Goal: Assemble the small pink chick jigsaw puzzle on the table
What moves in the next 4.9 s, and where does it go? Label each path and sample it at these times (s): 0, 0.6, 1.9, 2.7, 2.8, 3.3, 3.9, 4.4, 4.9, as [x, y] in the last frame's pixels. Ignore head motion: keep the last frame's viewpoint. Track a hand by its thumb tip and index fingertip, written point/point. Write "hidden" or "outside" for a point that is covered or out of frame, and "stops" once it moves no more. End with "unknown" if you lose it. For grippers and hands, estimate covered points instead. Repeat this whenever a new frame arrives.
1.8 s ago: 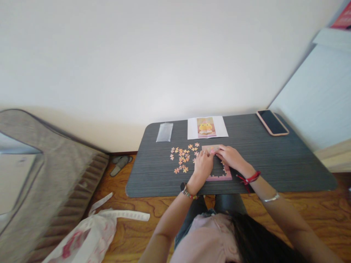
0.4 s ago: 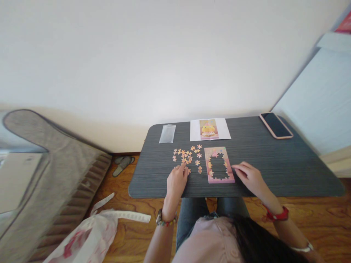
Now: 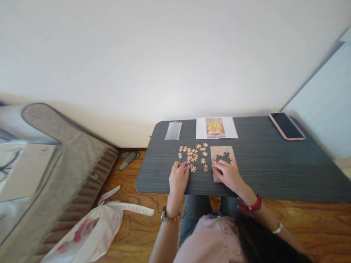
small pink-orange jigsaw piece: [181, 149] [181, 149] [181, 149] [181, 149] [181, 149] [181, 148] [210, 157] stops
left hand: [188, 167]/[188, 163] [181, 170]/[182, 166] [188, 159]/[187, 160] [178, 159]/[178, 157] [179, 153]/[178, 152] [179, 150]/[179, 152] [209, 159]/[208, 158] stops
right hand: [214, 169]/[212, 170] [206, 162]/[205, 161] [207, 162]/[207, 162] [203, 165]/[201, 165] [204, 164]/[203, 165] [208, 163]/[207, 163] [212, 157]/[211, 159] stops

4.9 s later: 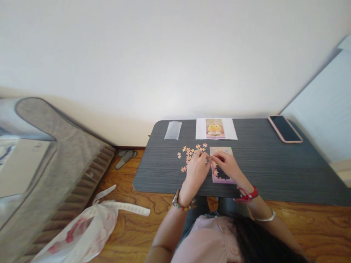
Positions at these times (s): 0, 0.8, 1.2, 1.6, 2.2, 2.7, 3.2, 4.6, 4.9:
small pink-orange jigsaw piece: [210, 158] [215, 156] [220, 156] [228, 157] [230, 159] [228, 160] [226, 154] stops
left hand: [209, 161]/[209, 160] [213, 162]/[214, 159] [219, 163]/[219, 159] [222, 159]/[225, 157] [228, 160]/[227, 163] [222, 159]/[224, 161] [222, 160]/[221, 155] [201, 166]/[202, 160] [181, 171]/[181, 167]
right hand: [211, 157]/[210, 160] [218, 156]/[215, 161] [224, 155]/[223, 163] [231, 156]/[229, 162] [233, 158]/[229, 159] [233, 162]/[229, 161] [228, 155]/[226, 155] [225, 163]/[220, 161] [210, 170]/[207, 171]

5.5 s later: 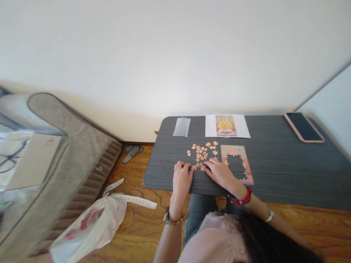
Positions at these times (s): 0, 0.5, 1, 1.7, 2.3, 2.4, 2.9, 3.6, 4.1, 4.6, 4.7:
small peach jigsaw piece: [215, 159] [215, 159] [215, 159] [215, 159] [215, 159] [215, 159] [215, 159] [215, 159] [215, 159] [227, 161] [230, 160]
left hand: [192, 169]/[192, 167] [193, 168]/[193, 166] [198, 173]/[200, 168] [200, 173]/[202, 172] [199, 171]/[201, 168] [198, 171]/[200, 167] [194, 168]/[194, 168] [197, 160]/[198, 158] [204, 163]/[204, 157] [225, 163]/[227, 160] [227, 162]/[229, 160]
right hand: [205, 168]/[203, 166] [207, 169]/[206, 169] [206, 170]/[206, 172] [209, 170]/[208, 173] [213, 165]/[212, 167] [219, 161]/[218, 163] [222, 164]/[221, 166] [217, 161]/[217, 160] [217, 161]/[218, 161] [231, 164]/[231, 163] [233, 162]/[233, 161]

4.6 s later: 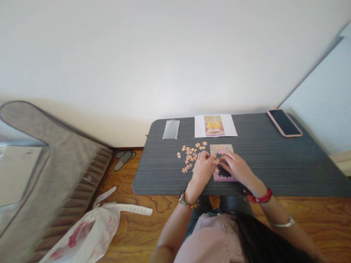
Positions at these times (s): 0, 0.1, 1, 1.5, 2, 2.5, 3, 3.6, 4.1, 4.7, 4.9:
left hand: [215, 162]/[216, 160] [216, 161]/[218, 159] [212, 157]/[214, 155] [214, 158]/[216, 155] [215, 159]/[216, 158] [216, 160]/[217, 157] [208, 157]/[212, 154] [183, 169]/[183, 162] [185, 172]/[187, 166] [183, 163]/[184, 159] [186, 162]/[186, 161]
right hand: [220, 163]/[220, 163] [222, 161]/[222, 160] [219, 156]/[219, 156] [221, 156]/[220, 156] [219, 156]/[220, 156] [220, 156]/[219, 158] [224, 160]/[218, 158] [214, 170]/[211, 171] [205, 170]/[206, 168] [203, 164]/[205, 165] [202, 163]/[203, 165]

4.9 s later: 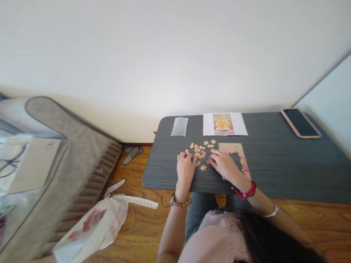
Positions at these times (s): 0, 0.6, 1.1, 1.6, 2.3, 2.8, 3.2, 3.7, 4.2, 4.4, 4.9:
small yellow-orange jigsaw piece: [198, 156] [198, 156] [197, 156] [200, 156] [205, 156] [214, 158] [217, 156] [222, 160] [231, 159] [237, 157] [239, 155]
left hand: [194, 159]/[194, 158] [190, 160]/[190, 159] [190, 159]/[190, 156] [195, 157]/[197, 158] [202, 157]/[204, 158] [211, 161]/[212, 156] [214, 160]/[213, 157] [219, 163]/[220, 156] [229, 163]/[227, 160] [233, 160]/[231, 158] [232, 160]/[232, 155]
right hand: [210, 161]/[211, 163] [199, 155]/[200, 155] [198, 156]/[199, 155] [200, 158]/[201, 158] [207, 156]/[206, 157] [215, 156]/[215, 160] [219, 156]/[216, 157] [223, 158]/[223, 163] [232, 160]/[230, 156] [238, 161]/[236, 158] [239, 157]/[237, 156]

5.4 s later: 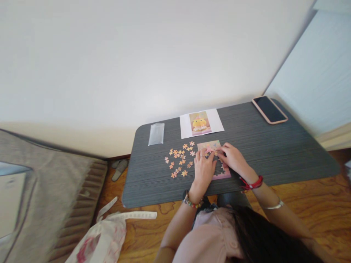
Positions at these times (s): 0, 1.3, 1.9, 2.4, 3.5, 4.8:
left hand: [215, 161]/[215, 153] [215, 160]/[216, 153] [202, 164]/[202, 154] [202, 168]/[200, 158] [202, 162]/[200, 152] [173, 176]/[172, 172]
right hand: [218, 154]/[216, 152] [220, 156]/[216, 153] [224, 161]/[219, 156] [226, 158]/[222, 152] [226, 155]/[222, 147] [198, 158]/[197, 157]

